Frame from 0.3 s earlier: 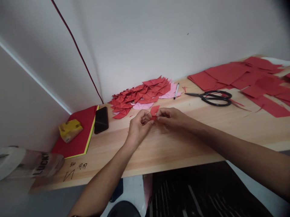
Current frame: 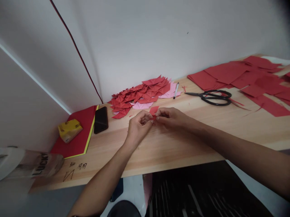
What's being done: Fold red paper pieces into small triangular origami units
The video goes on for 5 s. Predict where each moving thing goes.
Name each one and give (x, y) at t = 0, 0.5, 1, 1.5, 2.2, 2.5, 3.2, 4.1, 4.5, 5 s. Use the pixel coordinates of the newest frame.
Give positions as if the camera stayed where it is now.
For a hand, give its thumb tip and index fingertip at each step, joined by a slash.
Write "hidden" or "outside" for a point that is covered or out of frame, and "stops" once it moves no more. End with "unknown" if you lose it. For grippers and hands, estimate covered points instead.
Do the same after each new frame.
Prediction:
small folded red paper: (154, 112) (154, 111) (153, 111) (152, 112) (154, 114) (153, 112) (151, 112) (157, 103) (161, 103) (161, 103)
left hand: (154, 121)/(152, 120) (156, 121)/(152, 121) (155, 122)/(152, 123) (152, 124)/(153, 124) (155, 123)/(151, 122) (155, 119)/(152, 118) (155, 122)/(154, 122) (163, 110)/(162, 112) stops
right hand: (155, 120)/(158, 121) (155, 120)/(159, 120) (154, 120)/(159, 120) (155, 119)/(160, 121) (158, 121)/(161, 121) (157, 118)/(159, 121) (157, 120)/(156, 121) (162, 108)/(166, 110) (164, 107)/(168, 111) (165, 107)/(167, 110)

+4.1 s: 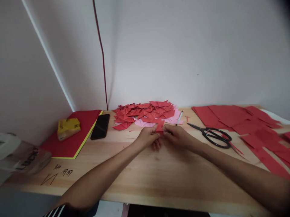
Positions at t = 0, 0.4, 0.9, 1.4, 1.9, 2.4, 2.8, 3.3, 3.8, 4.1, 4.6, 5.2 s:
small folded red paper: (160, 127) (164, 128) (164, 127) (164, 127) (165, 128) (164, 126) (168, 130) (167, 127) (164, 132) (163, 133) (165, 132) (167, 130)
left hand: (165, 136)/(163, 137) (164, 135)/(164, 138) (165, 133)/(163, 137) (163, 133)/(161, 137) (161, 133)/(161, 136) (163, 132)/(162, 136) (164, 130)/(163, 137) (165, 132)/(168, 131) (163, 130)/(164, 133) (163, 129)/(163, 132) (163, 127)/(164, 128) (165, 130)/(165, 130)
right hand: (164, 133)/(167, 137) (166, 133)/(169, 137) (167, 133)/(169, 137) (166, 133)/(169, 137) (166, 132)/(170, 137) (175, 124)/(174, 125) (170, 129)/(167, 128) (167, 130)/(168, 131) (167, 132)/(162, 128) (168, 131)/(165, 128) (170, 130)/(167, 130) (171, 128)/(171, 135)

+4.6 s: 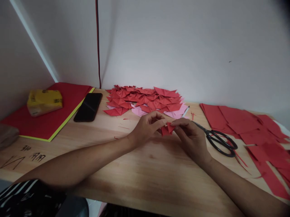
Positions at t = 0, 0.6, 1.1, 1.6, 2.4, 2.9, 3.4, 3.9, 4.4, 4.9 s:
small folded red paper: (167, 128) (171, 127) (171, 124) (170, 126) (169, 128) (170, 123) (169, 124) (168, 122) stops
left hand: (168, 122)/(167, 123) (170, 127)/(171, 128) (169, 125)/(168, 126) (170, 127)/(170, 124) (170, 127)/(170, 127) (167, 123)/(166, 123) (169, 125)/(173, 127) (170, 125)/(172, 128) (169, 123)/(172, 128) (166, 124)/(169, 129)
right hand: (175, 126)/(171, 126) (176, 126)/(174, 132) (172, 129)/(175, 125) (174, 127)/(174, 126) (173, 128)/(171, 129) (176, 123)/(174, 126) (173, 126)/(170, 127) (173, 126)/(170, 125) (173, 125)/(171, 125) (172, 126)/(168, 124)

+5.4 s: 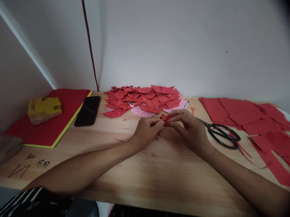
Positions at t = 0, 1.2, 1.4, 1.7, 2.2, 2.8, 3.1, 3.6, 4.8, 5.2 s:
left hand: (164, 122)/(165, 130) (164, 126)/(162, 133) (163, 125)/(163, 132) (163, 125)/(161, 132) (165, 124)/(166, 131) (165, 123)/(167, 130) (164, 125)/(167, 133) (168, 126)/(164, 136) (164, 127)/(165, 135) (164, 127)/(166, 136)
right hand: (170, 122)/(169, 124) (167, 124)/(169, 127) (168, 122)/(170, 128) (166, 124)/(168, 128) (168, 123)/(170, 133) (169, 124)/(169, 125) (169, 122)/(170, 125) (168, 122)/(171, 123) (165, 127)/(167, 134) (166, 126)/(168, 134)

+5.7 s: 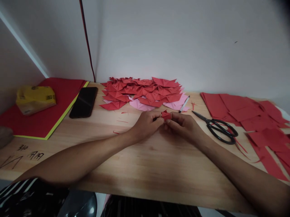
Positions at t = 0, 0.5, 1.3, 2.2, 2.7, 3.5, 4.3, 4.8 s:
left hand: (163, 120)/(165, 128) (162, 119)/(162, 127) (163, 119)/(160, 125) (161, 119)/(162, 122) (161, 119)/(161, 122) (164, 119)/(165, 123) stops
right hand: (166, 121)/(166, 127) (167, 118)/(168, 126) (168, 119)/(170, 119) (167, 122)/(168, 121) (166, 123)/(167, 123) (164, 120)/(167, 124) stops

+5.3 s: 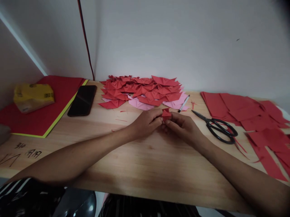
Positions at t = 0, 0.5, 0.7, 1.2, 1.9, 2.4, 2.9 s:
small folded red paper: (166, 115) (165, 114) (166, 117) (168, 111) (168, 110) (166, 109) (163, 110)
left hand: (161, 119)/(163, 124) (158, 118)/(157, 123) (158, 122)/(158, 126) (166, 118)/(162, 115) (166, 115)/(163, 114) (158, 112)/(156, 113) (157, 110)/(153, 110)
right hand: (163, 121)/(164, 124) (167, 120)/(165, 121) (168, 115)/(168, 119) (170, 112)/(169, 115) (170, 112)/(169, 115) (172, 110)/(172, 114) (172, 109)/(173, 113)

